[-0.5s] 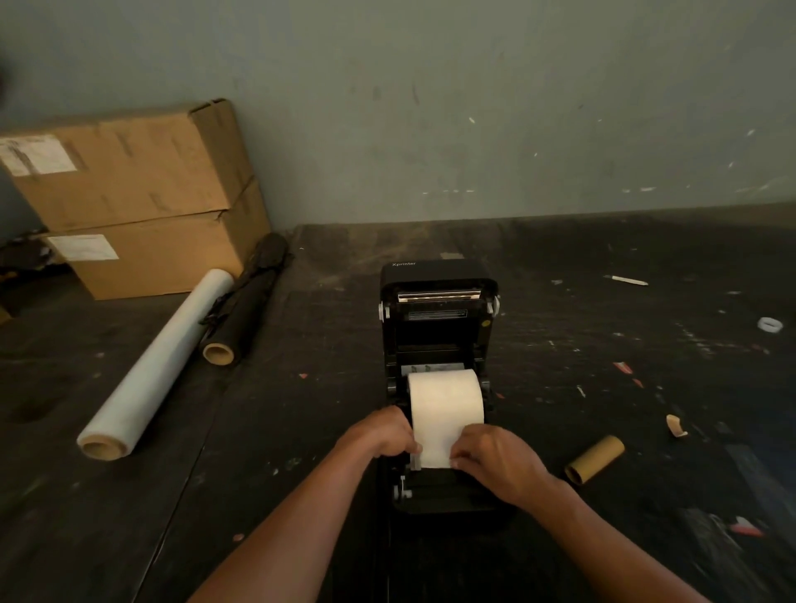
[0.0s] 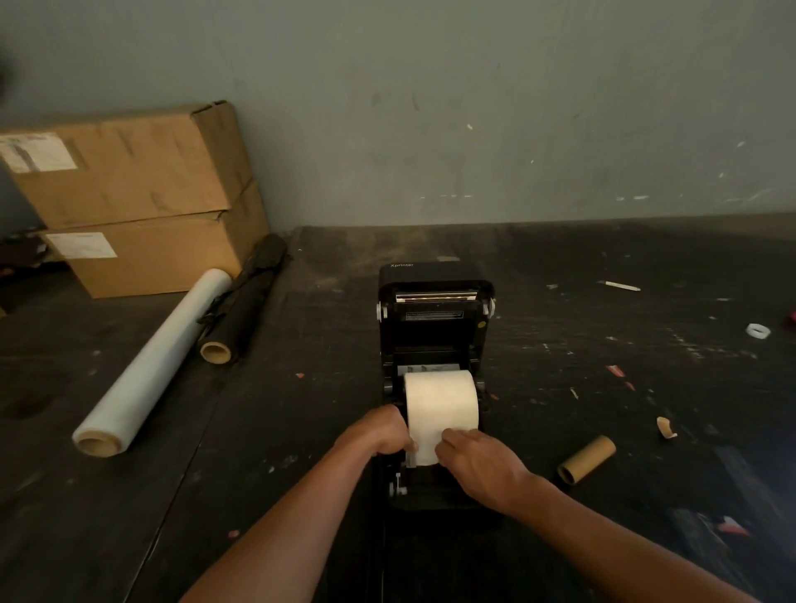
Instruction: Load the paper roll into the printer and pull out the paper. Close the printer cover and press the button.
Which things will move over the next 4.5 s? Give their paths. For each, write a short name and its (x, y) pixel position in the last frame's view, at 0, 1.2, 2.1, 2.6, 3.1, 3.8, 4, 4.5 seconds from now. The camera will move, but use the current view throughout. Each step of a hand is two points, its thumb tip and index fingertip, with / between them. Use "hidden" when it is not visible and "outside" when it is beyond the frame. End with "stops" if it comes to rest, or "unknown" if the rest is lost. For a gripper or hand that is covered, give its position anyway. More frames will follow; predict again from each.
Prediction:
white paper roll: (440, 410) (438, 416) (502, 484) (528, 532) (539, 543) (468, 550) stops
left hand: (415, 447)/(406, 438) (428, 488)/(431, 490) (432, 546)/(440, 520) (436, 593)/(443, 563) (450, 597)/(443, 555) (407, 312)/(386, 271) (411, 285)/(400, 277) (411, 281)/(385, 298)
right hand: (446, 463)/(438, 452) (460, 497)/(453, 470) (484, 545)/(470, 533) (495, 588)/(480, 574) (497, 592)/(479, 561) (492, 355)/(498, 317) (476, 318)/(487, 282) (480, 311)/(495, 290)

